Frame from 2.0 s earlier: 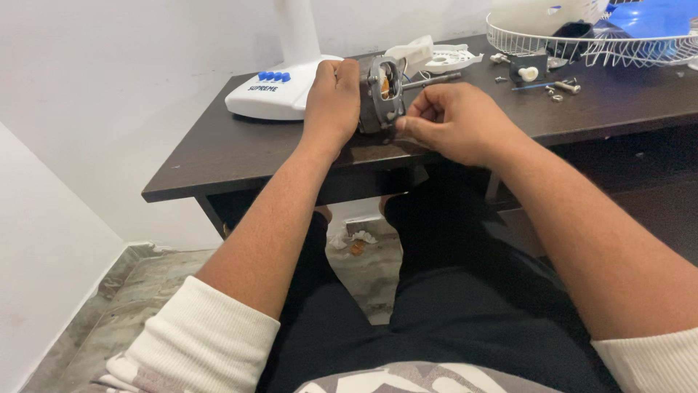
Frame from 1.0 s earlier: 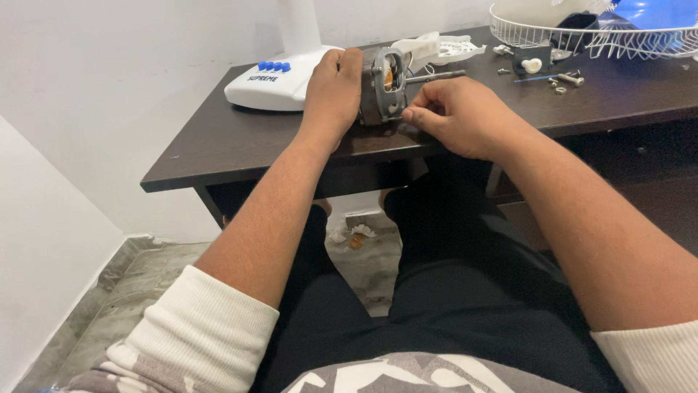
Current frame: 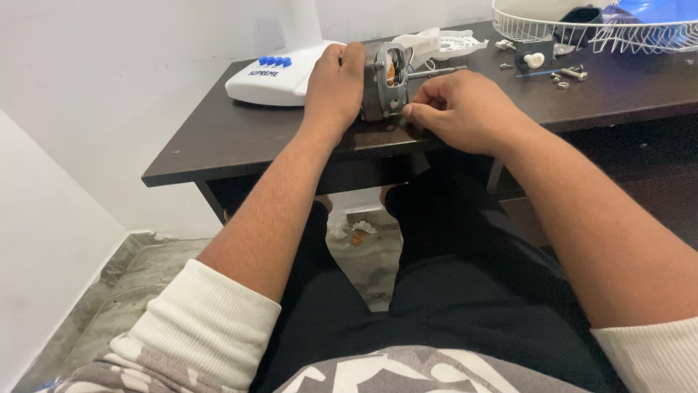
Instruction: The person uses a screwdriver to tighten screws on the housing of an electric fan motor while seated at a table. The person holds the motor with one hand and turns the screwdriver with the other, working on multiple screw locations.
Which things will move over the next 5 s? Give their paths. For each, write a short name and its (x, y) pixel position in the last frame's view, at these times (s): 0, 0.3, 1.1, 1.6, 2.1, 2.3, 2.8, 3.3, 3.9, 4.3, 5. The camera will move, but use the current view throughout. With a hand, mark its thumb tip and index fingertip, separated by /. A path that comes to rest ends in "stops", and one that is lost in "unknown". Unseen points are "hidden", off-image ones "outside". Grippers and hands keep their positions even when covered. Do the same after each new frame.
thin blue screwdriver tool: hidden (422, 109) hidden hidden (426, 111) (422, 111) (413, 111) (408, 110) (415, 112) stops

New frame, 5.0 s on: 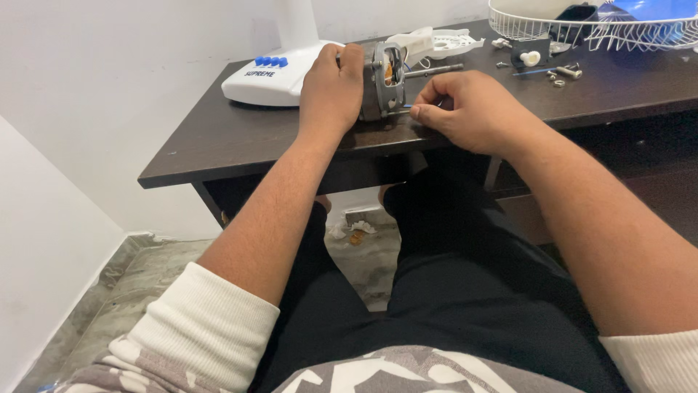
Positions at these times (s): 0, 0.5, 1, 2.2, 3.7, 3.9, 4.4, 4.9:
thin blue screwdriver tool: (412, 107) (424, 109) (421, 105) hidden (437, 108) (430, 108) (437, 105) (436, 106)
right hand: (415, 111)/(426, 114) (412, 115)/(420, 109) (417, 114)/(426, 112) (410, 110)/(422, 114) (405, 117)/(418, 117) stops

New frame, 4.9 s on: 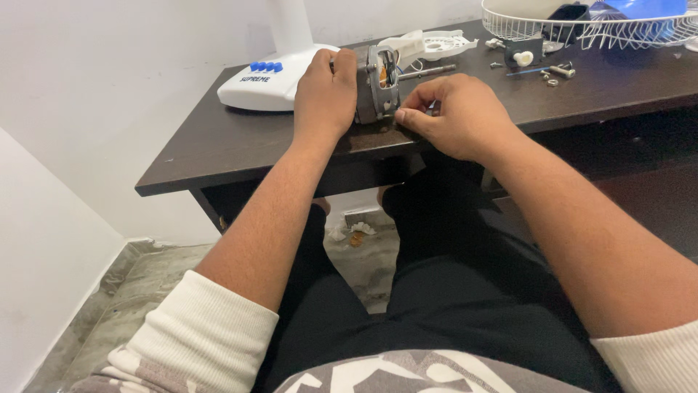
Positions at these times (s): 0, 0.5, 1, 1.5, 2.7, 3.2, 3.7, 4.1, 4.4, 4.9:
thin blue screwdriver tool: (430, 107) (431, 104) (427, 108) (422, 108) (422, 108) (427, 106) (455, 142) (451, 140) (469, 82) (416, 74)
long metal screw: (388, 116) (392, 113) (394, 114) (436, 103) (532, 83) (539, 76) (539, 76) (539, 76) hidden hidden
left hand: (346, 53)/(344, 69) (347, 50)/(343, 66) (347, 50)/(345, 66) (346, 50)/(344, 67) (346, 48)/(343, 66) (347, 49)/(343, 65) (352, 51)/(347, 65) (351, 52)/(348, 68) (354, 61)/(343, 49) (363, 54)/(378, 43)
right hand: (400, 118)/(411, 119) (401, 119)/(409, 108) (409, 114)/(411, 110) (439, 114)/(427, 107) (543, 84)/(554, 77) (465, 125)/(462, 102) (488, 134)/(492, 131) (485, 136)/(490, 131) (502, 87)/(500, 91) (448, 53)/(448, 64)

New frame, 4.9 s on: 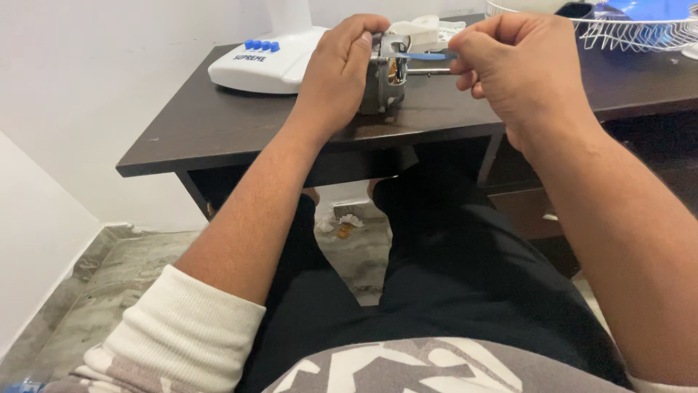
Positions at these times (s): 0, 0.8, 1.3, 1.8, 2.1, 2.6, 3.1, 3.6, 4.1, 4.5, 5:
thin blue screwdriver tool: (423, 56) (422, 71) (417, 80) (409, 73) (402, 68) (393, 63) (395, 65) (386, 64) (386, 66) stops
left hand: (364, 36)/(380, 27) (359, 47)/(373, 32) (358, 46)/(383, 31) (388, 103)/(386, 23) (389, 106)/(387, 26) (394, 103)/(384, 29) stops
right hand: (454, 39)/(452, 51) (453, 72)/(446, 69) (437, 92)/(433, 84) (421, 86)/(429, 76) (410, 75)/(418, 90) (403, 64)/(402, 54) (412, 54)/(412, 83) (398, 54)/(402, 81) (394, 55)/(402, 83) (393, 59)/(402, 87) (395, 57)/(394, 71)

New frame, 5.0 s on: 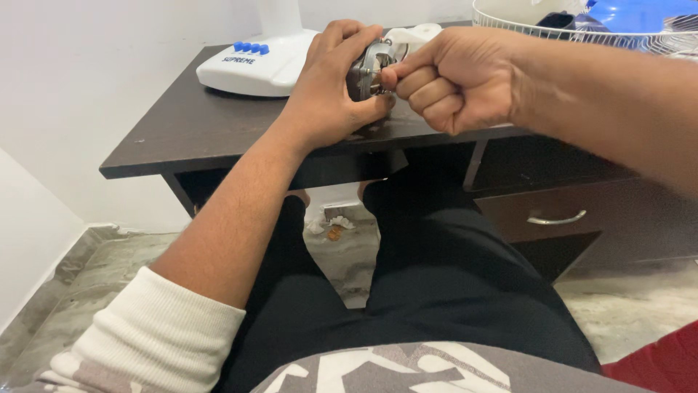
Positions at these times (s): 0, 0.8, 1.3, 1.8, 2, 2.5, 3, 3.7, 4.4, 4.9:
thin blue screwdriver tool: (378, 73) (375, 70) (378, 68) (376, 67) (383, 68) (408, 67) (389, 71) stops
right hand: (392, 63)/(391, 77) (380, 72)/(387, 80) (394, 64)/(401, 78) (385, 64)/(387, 62) (395, 66)/(397, 67) (392, 75)/(397, 68) (398, 71)/(397, 86) (402, 66)/(400, 85) (399, 70)/(395, 92) (403, 65)/(401, 98)

